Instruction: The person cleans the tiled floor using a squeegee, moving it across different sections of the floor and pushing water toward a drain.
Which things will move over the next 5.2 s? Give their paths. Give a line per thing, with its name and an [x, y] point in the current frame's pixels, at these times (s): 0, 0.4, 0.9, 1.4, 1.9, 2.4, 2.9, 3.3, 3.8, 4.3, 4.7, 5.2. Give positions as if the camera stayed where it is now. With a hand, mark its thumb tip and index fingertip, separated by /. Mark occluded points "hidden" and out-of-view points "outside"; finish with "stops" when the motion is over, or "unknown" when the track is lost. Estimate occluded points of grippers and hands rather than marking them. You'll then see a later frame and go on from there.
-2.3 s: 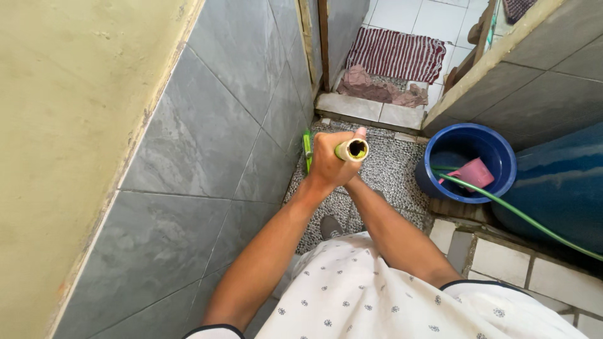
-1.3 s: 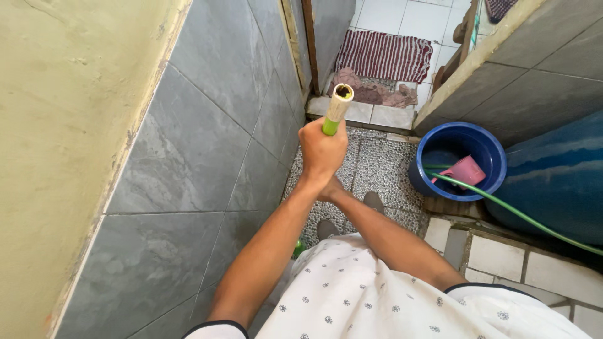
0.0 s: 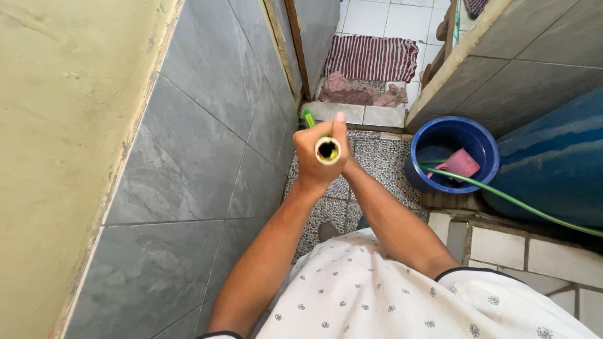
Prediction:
green long-handled floor squeegee brush: [327, 151] [335, 139] [327, 136] [358, 117] [357, 64] [361, 49] [370, 59] [356, 75] [329, 63] [327, 51] [336, 76] [304, 45]
left hand: [340, 118]/[335, 141] [349, 129]/[346, 144] [359, 114]/[351, 138] [395, 81]/[387, 105] [392, 23]/[384, 53] [395, 10]/[389, 39] [403, 15]/[395, 40] [384, 32]/[381, 59] [357, 20]/[354, 48] [353, 4]/[351, 31] [351, 32]/[352, 57] outside/[335, 28]
right hand: [316, 144]/[316, 147] [314, 159]/[311, 159] [338, 133]/[340, 136] [360, 115]/[366, 111] [376, 102]/[376, 101] [365, 98]/[367, 101] [350, 94]/[347, 94] [357, 104]/[356, 104] [354, 107]/[353, 109] [317, 95]/[314, 92] [334, 107]/[331, 107] [341, 81]/[338, 78]

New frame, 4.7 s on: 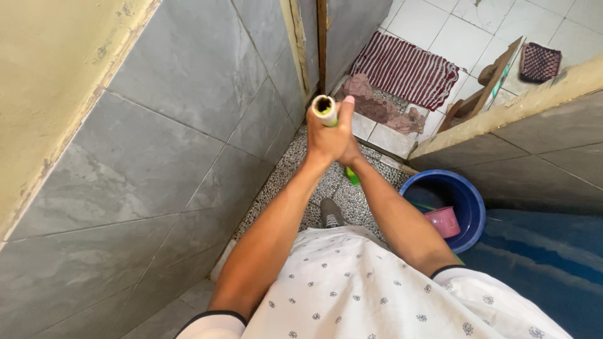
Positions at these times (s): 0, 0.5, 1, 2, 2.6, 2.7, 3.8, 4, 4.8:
green long-handled floor squeegee brush: [329, 118] [297, 82] [353, 105] [323, 117] [332, 118] [332, 126] [302, 121] [295, 130] [289, 146]
left hand: [348, 94]/[340, 121] [325, 57]/[320, 97] [381, 87]/[367, 110] [351, 104]/[342, 134] [365, 108]/[347, 136] [363, 115]/[349, 143] [327, 104]/[320, 133] [315, 108]/[317, 136] [293, 119]/[302, 139]
right hand: [324, 139]/[322, 137] [337, 120]/[335, 114] [330, 114]/[325, 108] [341, 155]/[342, 154] [342, 150]/[341, 145] [359, 158]/[358, 156] [313, 143]/[312, 138] [329, 154]/[327, 150] [311, 152]/[310, 147]

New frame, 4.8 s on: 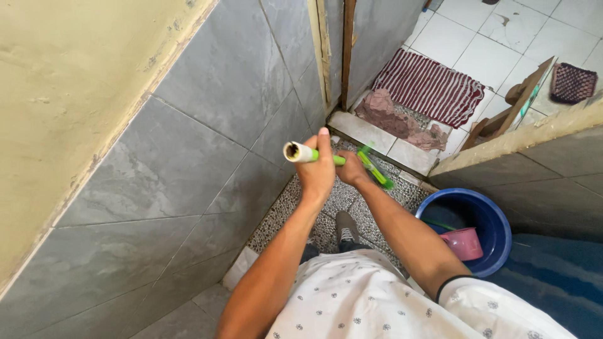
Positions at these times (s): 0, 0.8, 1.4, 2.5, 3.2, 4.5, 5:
green long-handled floor squeegee brush: [314, 155] [310, 162] [300, 159] [287, 128] [297, 136] [307, 140] [310, 161]
left hand: [324, 130]/[330, 149] [319, 133]/[322, 157] [309, 134]/[316, 154] [302, 106]/[302, 128] [317, 113]/[315, 133] [325, 122]/[320, 145] [330, 136]/[323, 159]
right hand: [333, 162]/[332, 158] [316, 154]/[320, 155] [315, 159]/[316, 156] [293, 167]/[291, 156] [302, 156]/[302, 147] [304, 167]/[305, 152] [312, 153]/[317, 151]

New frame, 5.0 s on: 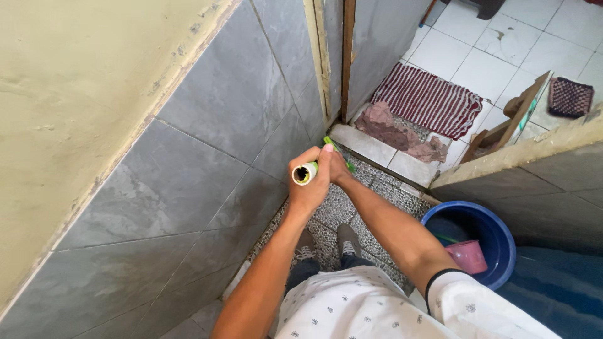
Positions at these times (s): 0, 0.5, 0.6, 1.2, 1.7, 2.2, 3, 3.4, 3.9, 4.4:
green long-handled floor squeegee brush: [309, 170] [302, 171] [309, 177] [293, 162] [315, 166] [366, 183] [352, 157] [341, 168] [330, 156] [344, 165]
left hand: [329, 146]/[322, 168] [319, 148]/[320, 172] [319, 151]/[321, 172] [309, 141]/[311, 165] [338, 150]/[333, 173] [397, 173]/[375, 194] [384, 151]/[364, 174] [368, 155]/[356, 178] [366, 146]/[350, 172] [389, 156]/[366, 176]
right hand: [311, 163]/[315, 161] [335, 181]/[331, 178] [331, 181]/[328, 178] [325, 175]/[321, 171] [326, 173]/[328, 170] [353, 176]/[353, 178] [335, 173]/[336, 163] [345, 188]/[346, 183] [346, 182]/[344, 180] [334, 166]/[333, 166]

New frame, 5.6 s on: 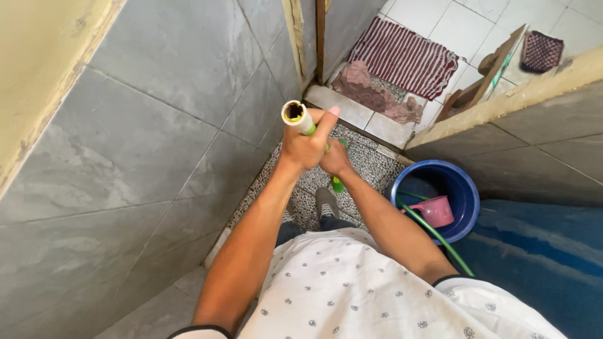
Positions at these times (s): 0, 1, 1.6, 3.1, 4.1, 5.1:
green long-handled floor squeegee brush: [308, 128] [231, 189] [235, 238] [253, 235] [244, 233] [262, 197]
left hand: [332, 109]/[320, 134] [218, 181]/[239, 202] [215, 245]/[235, 258] [249, 237]/[259, 249] [231, 238]/[245, 256] [256, 211]/[261, 220]
right hand: [312, 150]/[313, 148] [255, 167]/[254, 161] [257, 215]/[257, 210] [254, 216]/[257, 210] [260, 216]/[266, 207] [255, 229]/[253, 230]

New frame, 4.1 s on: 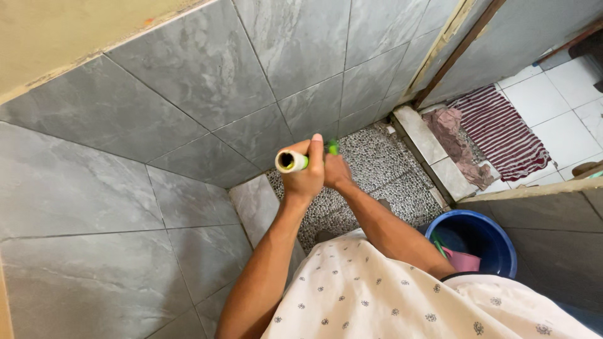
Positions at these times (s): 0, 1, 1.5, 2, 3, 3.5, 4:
green long-handled floor squeegee brush: [301, 162] [339, 141] [311, 144] [304, 146] [300, 134] [321, 146] [317, 151]
left hand: [319, 137]/[315, 161] [349, 132]/[343, 145] [331, 124]/[327, 147] [320, 126]/[319, 148] [318, 128]/[309, 139] [333, 146]/[329, 156] [323, 148]/[322, 157]
right hand: [310, 168]/[316, 166] [303, 172]/[297, 175] [313, 163]/[317, 160] [315, 165]/[319, 160] [307, 163]/[310, 156] [308, 168]/[309, 163] [302, 169]/[303, 166]

